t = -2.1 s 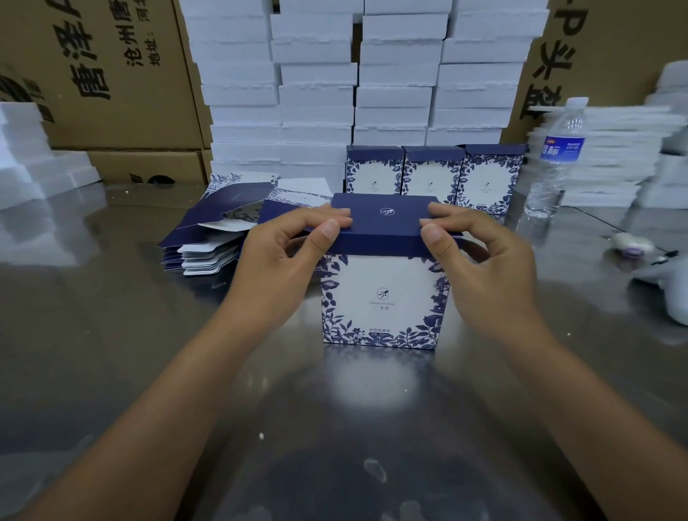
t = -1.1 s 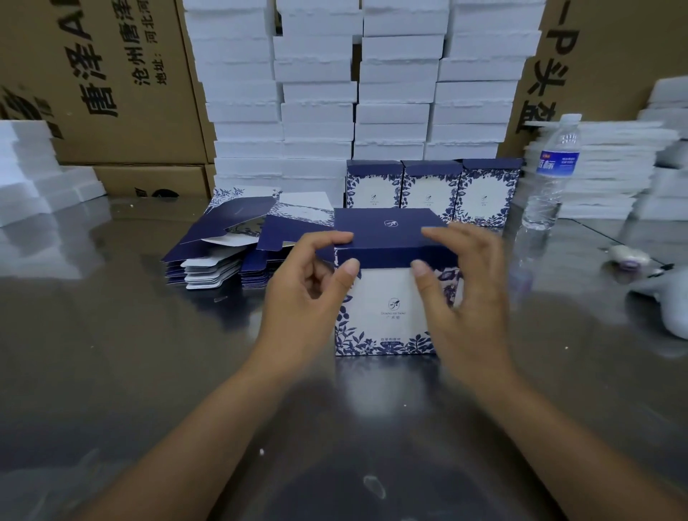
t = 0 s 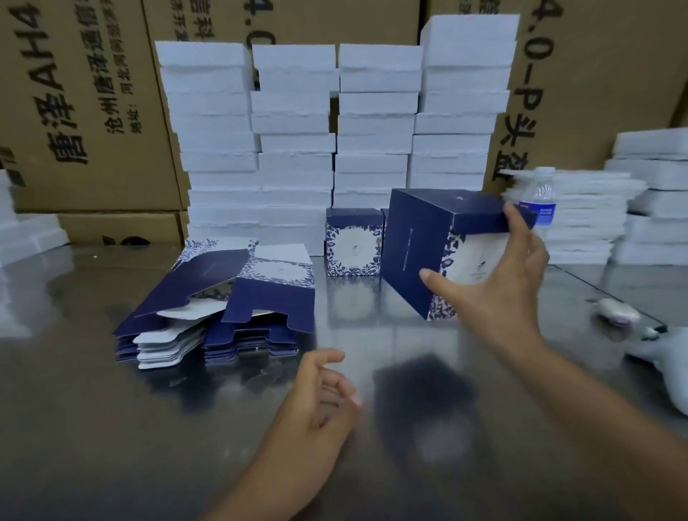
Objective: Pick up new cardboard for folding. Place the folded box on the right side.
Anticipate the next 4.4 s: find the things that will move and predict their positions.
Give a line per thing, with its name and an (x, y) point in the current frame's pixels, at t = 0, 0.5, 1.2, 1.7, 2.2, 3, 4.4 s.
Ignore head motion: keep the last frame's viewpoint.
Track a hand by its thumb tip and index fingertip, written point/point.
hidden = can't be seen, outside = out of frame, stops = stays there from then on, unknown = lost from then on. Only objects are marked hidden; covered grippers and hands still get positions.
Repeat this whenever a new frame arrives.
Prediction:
assembled navy and white floral box: (449, 252) hidden hidden (476, 180) stops
navy floral cardboard box blank: (234, 279) (234, 279) (234, 279) (234, 279) (274, 294) (368, 329) (364, 370)

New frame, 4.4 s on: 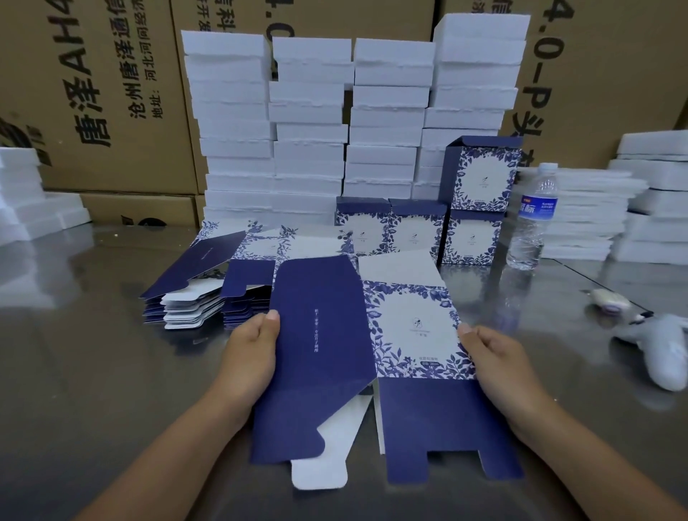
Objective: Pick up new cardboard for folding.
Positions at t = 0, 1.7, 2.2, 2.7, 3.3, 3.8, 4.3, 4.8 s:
navy floral cardboard box blank: (369, 338) (388, 373) (458, 368) (384, 378) (390, 386) (393, 360) (375, 346) (376, 329)
left hand: (274, 306)/(296, 328) (286, 295)/(326, 312) (379, 329)/(380, 333) (331, 337)/(308, 323) (285, 305)/(298, 337) (286, 302)/(305, 339) (275, 304)/(293, 324) (276, 302)/(301, 322)
right hand: (455, 323)/(448, 353) (469, 316)/(459, 346) unknown

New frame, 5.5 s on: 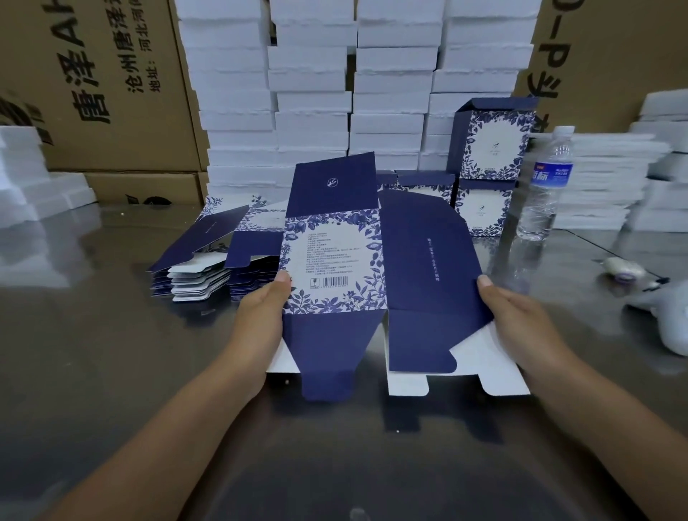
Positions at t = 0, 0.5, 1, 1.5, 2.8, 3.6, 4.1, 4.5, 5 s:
navy floral cardboard box blank: (384, 271) (394, 252) (374, 282) (405, 281) (378, 269) (388, 237) (417, 236) (403, 247) (385, 256)
left hand: (289, 270)/(316, 285) (299, 268)/(326, 285) (305, 278)/(319, 289) (327, 335)/(354, 281) (313, 275)/(331, 294) (348, 283)/(354, 319) (361, 290)/(360, 334) (377, 306)/(371, 341) (389, 316)/(378, 341)
right hand: (473, 278)/(450, 299) (482, 281)/(469, 316) (425, 338)/(430, 286) (434, 306)/(426, 275) (413, 310)/(416, 341) (429, 283)/(421, 329) (421, 291)/(429, 342) (405, 300)/(422, 351) (393, 304)/(407, 358)

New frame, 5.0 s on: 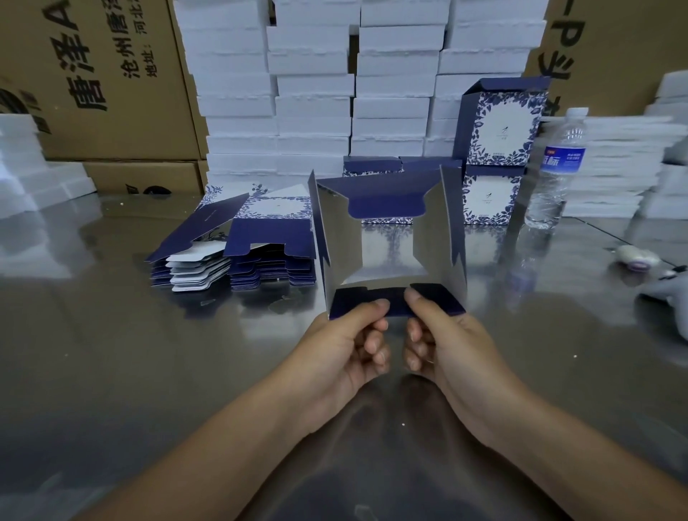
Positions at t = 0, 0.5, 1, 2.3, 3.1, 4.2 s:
navy floral cardboard box blank: (390, 243) (394, 247) (381, 245) (375, 280) (385, 284) (385, 279)
left hand: (394, 305)/(383, 332) (405, 310)/(400, 333) (393, 306)/(391, 326) (350, 249)/(338, 246) (373, 258)/(363, 254) (369, 261)/(360, 248)
right hand: (398, 293)/(413, 349) (397, 298)/(414, 350) (416, 278)/(422, 316) (434, 285)/(438, 283) (434, 279)/(445, 317) (413, 321)/(445, 354)

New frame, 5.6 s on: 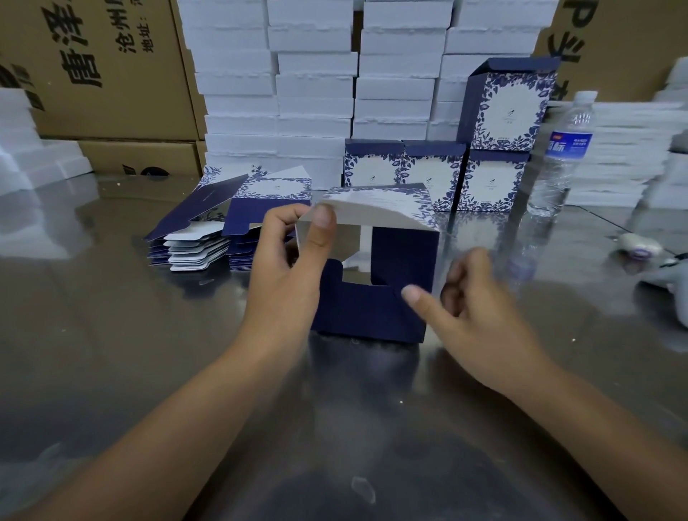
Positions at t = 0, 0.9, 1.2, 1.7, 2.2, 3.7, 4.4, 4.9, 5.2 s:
navy floral cardboard box blank: (376, 264) (418, 276) (408, 274) (412, 278) (414, 276) (414, 274) (419, 273) (433, 269) (425, 274)
left hand: (329, 210)/(327, 226) (386, 271)/(372, 226) (371, 254)/(330, 286) (353, 250)/(324, 287) (370, 268)/(331, 288) (362, 319)/(340, 336) (362, 330)/(339, 333) (384, 296)/(350, 311) (370, 250)/(360, 229)
right hand: (410, 291)/(445, 285) (494, 222)/(481, 266) (467, 236)/(430, 232) (477, 237)/(437, 233) (477, 234)/(441, 230) (464, 234)/(429, 231) (486, 228)/(434, 237) (436, 254)/(435, 227) (431, 254)/(430, 228)

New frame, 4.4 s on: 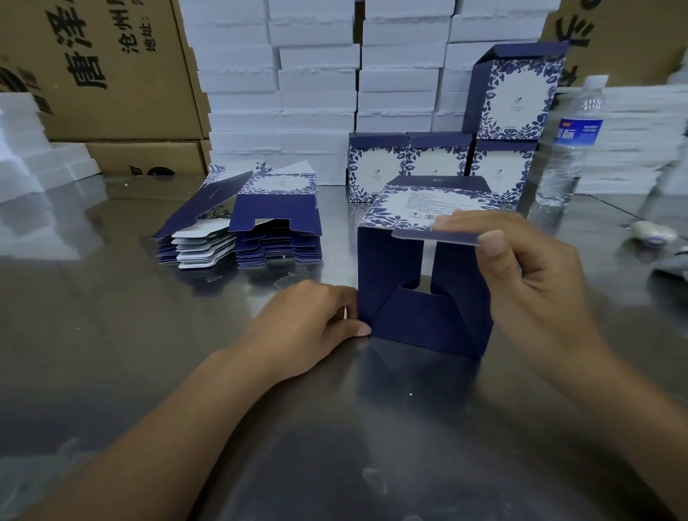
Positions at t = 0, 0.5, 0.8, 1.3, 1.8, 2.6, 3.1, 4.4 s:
navy floral cardboard box blank: (427, 264) (440, 260) (432, 265) (408, 276) (409, 273) (407, 268) (404, 263) (408, 252)
left hand: (370, 323)/(347, 327) (392, 288)/(357, 304) (377, 242)/(366, 221) (401, 244)/(403, 245) (392, 244)/(389, 247) (358, 226)/(357, 233) (345, 221)/(350, 226) (382, 270)/(351, 182)
right hand: (495, 216)/(441, 227) (444, 244)/(442, 217) (439, 244)/(437, 219) (428, 248)/(417, 235) (432, 241)/(433, 236) (454, 235)/(448, 221) (464, 228)/(457, 208) (423, 268)/(466, 197)

